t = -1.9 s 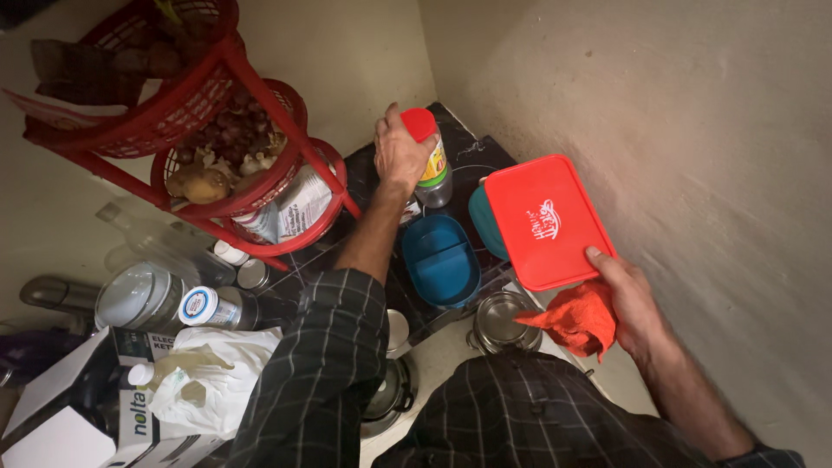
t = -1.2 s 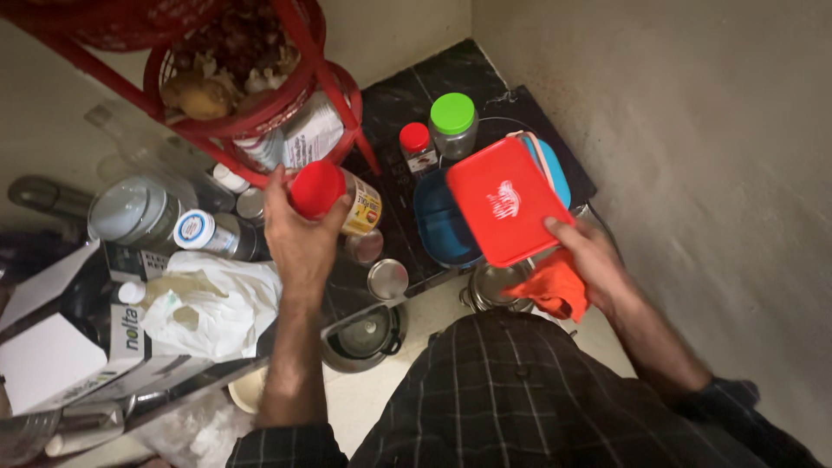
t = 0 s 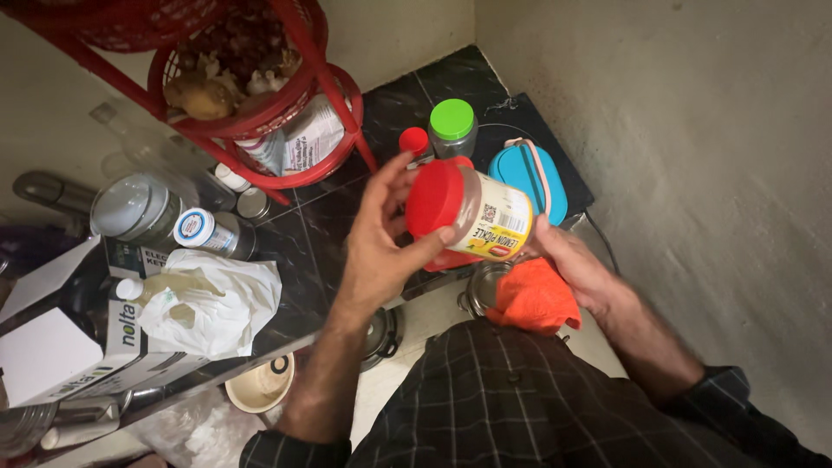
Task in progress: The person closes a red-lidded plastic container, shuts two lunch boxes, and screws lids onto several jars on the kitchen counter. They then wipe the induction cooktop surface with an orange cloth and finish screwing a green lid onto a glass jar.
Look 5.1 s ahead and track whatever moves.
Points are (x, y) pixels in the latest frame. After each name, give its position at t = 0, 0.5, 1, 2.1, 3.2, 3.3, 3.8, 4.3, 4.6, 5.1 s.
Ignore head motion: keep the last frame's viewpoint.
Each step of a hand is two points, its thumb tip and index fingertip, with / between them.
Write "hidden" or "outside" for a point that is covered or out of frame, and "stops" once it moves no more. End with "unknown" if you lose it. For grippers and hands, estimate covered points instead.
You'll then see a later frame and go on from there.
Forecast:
lemon pickle jar with yellow label: (491, 218) (505, 226) (507, 233) (496, 232) (494, 226) (493, 226) (488, 219) (442, 238) (287, 220) (296, 235)
round red pickle jar lid: (435, 203) (450, 217) (454, 230) (438, 234) (322, 271) (323, 287) (323, 292) stops
orange cloth: (534, 298) (530, 291) (526, 295) (525, 295) (527, 293) (526, 294) (515, 291) (499, 302) (525, 292) (546, 286)
left hand: (449, 232)/(404, 156) (466, 255)/(433, 165) (468, 263)/(451, 190) (453, 256)/(422, 174) (346, 281)/(304, 261) (342, 297)/(303, 279) (352, 264)/(310, 244) (408, 262)/(370, 201) (301, 226)/(261, 198) (305, 228)/(269, 212)
right hand: (543, 214)/(503, 225) (537, 218)/(504, 212) (538, 227)/(504, 208) (522, 240)/(512, 205) (537, 231)/(514, 204) (538, 229)/(511, 201) (530, 224)/(498, 205) (486, 243)/(469, 217) (513, 230)/(497, 215) (544, 221)/(531, 208)

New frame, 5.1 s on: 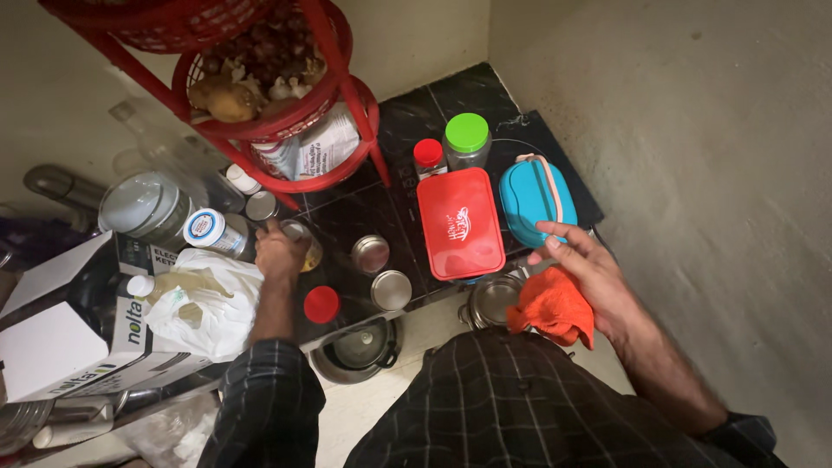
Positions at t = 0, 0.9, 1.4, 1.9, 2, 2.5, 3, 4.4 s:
clear jar: (467, 155) (490, 156) (506, 135) (573, 250) (560, 274) (436, 329) (355, 343) (349, 308)
round green jar lid: (467, 131) (489, 131) (500, 106) (521, 231) (509, 260) (394, 328) (319, 340) (323, 305)
orange cloth: (553, 307) (616, 336) (630, 338) (581, 336) (567, 343) (485, 368) (422, 376) (391, 350)
left hand: (310, 240)/(276, 222) (493, 155)/(474, 108) (503, 128)/(483, 70) (529, 262)/(499, 183) (518, 293)/(490, 212) (409, 358)/(383, 292) (338, 343)/(324, 296) (305, 285)/(323, 268)
right hand: (552, 242)/(539, 229) (628, 268)/(613, 253) (645, 272)/(629, 256) (626, 253)/(555, 247) (597, 261)/(536, 257) (472, 298)/(436, 291) (409, 309)/(385, 306) (376, 328)/(381, 276)

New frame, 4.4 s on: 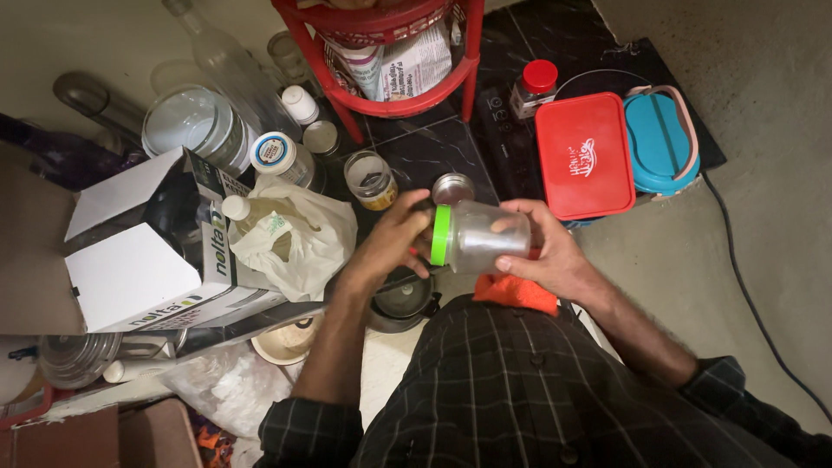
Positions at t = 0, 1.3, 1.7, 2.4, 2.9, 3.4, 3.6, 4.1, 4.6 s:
clear jar: (489, 238) (497, 233) (504, 236) (499, 242) (434, 139) (438, 139) (438, 145) (449, 144) (449, 144)
round green jar lid: (441, 235) (401, 223) (407, 223) stops
orange cloth: (516, 290) (518, 295) (524, 301) (531, 310) (603, 292) (675, 263) (677, 249) (659, 240) (661, 244)
left hand: (429, 211)/(434, 197) (417, 242)/(384, 197) (421, 241)/(390, 197) (456, 233)/(455, 249) (417, 138)/(402, 148) (417, 139)/(407, 142) (421, 144)/(416, 154) (517, 152)/(498, 176) (553, 185)/(544, 198)
right hand: (501, 265)/(505, 210) (513, 254)/(523, 211) (521, 257)/(531, 216) (523, 267)/(533, 209) (617, 235)/(615, 210) (699, 202)/(691, 192) (697, 187)/(687, 180) (662, 178)/(653, 175) (646, 179)/(636, 181)

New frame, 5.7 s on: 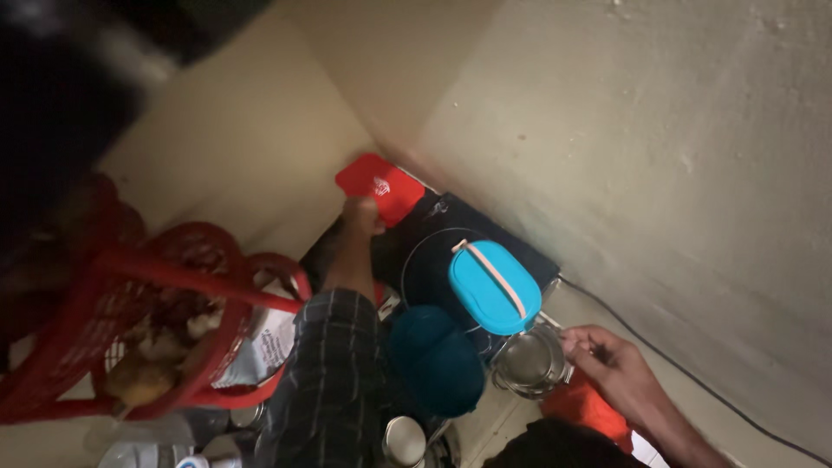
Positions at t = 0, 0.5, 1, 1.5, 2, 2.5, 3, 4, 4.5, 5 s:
turquoise lunch box with pink handle: (494, 286) (494, 286) (494, 286) (494, 286) (496, 288) (495, 289) (491, 288) (456, 366) (450, 354) (451, 349)
orange cloth: (588, 407) (583, 398) (582, 397) (584, 380) (558, 364) (551, 358) (540, 362) (535, 444) outside (529, 459)
left hand: (373, 199)/(375, 204) (375, 210)/(376, 212) (379, 214)/(379, 216) (383, 213)/(375, 209) (410, 344)/(396, 327) (418, 400)/(405, 390) (435, 403)/(419, 388) (391, 347)/(397, 344) (375, 328)/(389, 329) (392, 322)/(397, 333)
right hand: (569, 344)/(561, 339) (571, 342)/(564, 338) (571, 346)/(561, 338) (552, 328)/(559, 314) (505, 323)/(538, 278) (532, 298)/(544, 277) (517, 306)/(524, 295) (496, 392)/(491, 363) (504, 416)/(500, 416) (497, 406)/(499, 367)

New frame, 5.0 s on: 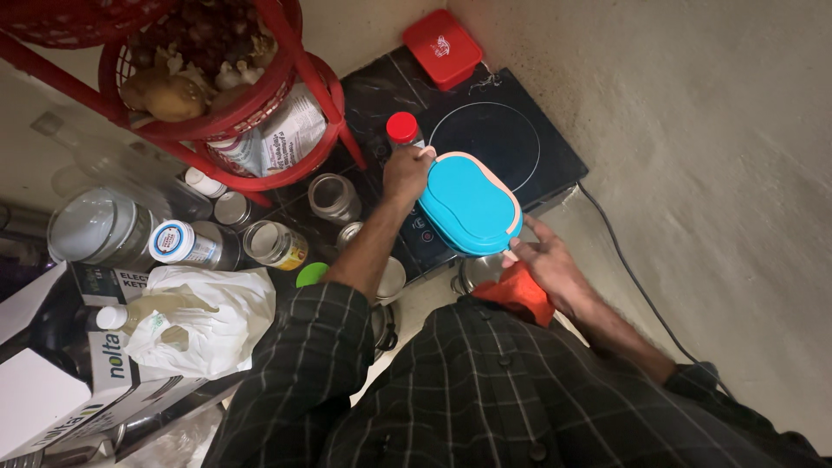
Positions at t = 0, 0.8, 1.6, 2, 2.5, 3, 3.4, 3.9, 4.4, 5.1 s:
orange cloth: (517, 292) (512, 294) (512, 290) (513, 290) (512, 285) (512, 285) (517, 287) (522, 280) (516, 267) (512, 269)
left hand: (432, 149)/(430, 165) (437, 149)/(436, 163) (442, 152)/(436, 160) (439, 177)/(429, 190) (439, 177)/(432, 188) (438, 174)/(429, 183) (432, 164)/(431, 174) (423, 171)/(413, 158) (421, 176)/(415, 167) (426, 171)/(423, 164)
right hand: (511, 240)/(519, 218) (499, 244)/(507, 223) (494, 239)/(518, 220) (493, 235)/(515, 216) (493, 234)/(513, 217) (492, 237)/(514, 217) (493, 238)/(514, 216) (499, 234)/(520, 208) (502, 215)/(515, 201) (495, 213)/(509, 192)

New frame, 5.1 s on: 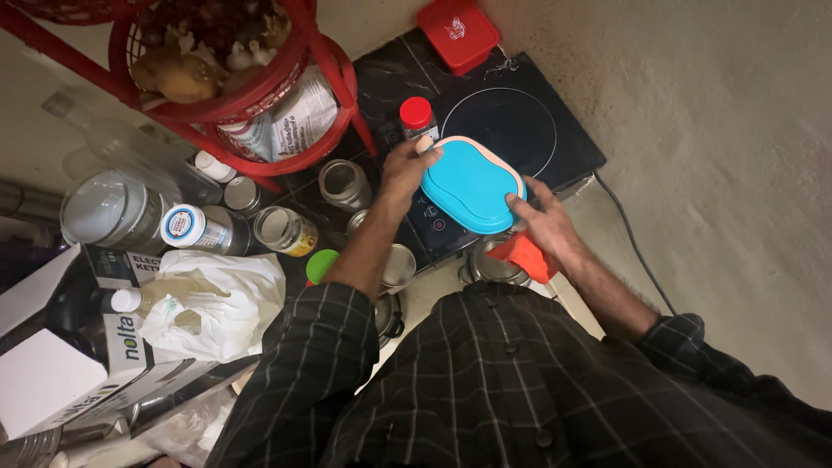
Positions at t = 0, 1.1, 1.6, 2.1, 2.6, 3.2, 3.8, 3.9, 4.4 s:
orange cloth: (524, 255) (524, 252) (523, 256) (526, 256) (522, 256) (529, 255) (537, 251) (538, 252) (545, 250)
right hand: (509, 197)/(524, 176) (510, 197)/(523, 185) (516, 203)/(518, 193) (513, 205)/(526, 189) (509, 206)/(526, 188) (512, 190)/(527, 182) (517, 187)/(528, 181) (517, 188)/(528, 181) (517, 192)/(535, 183)

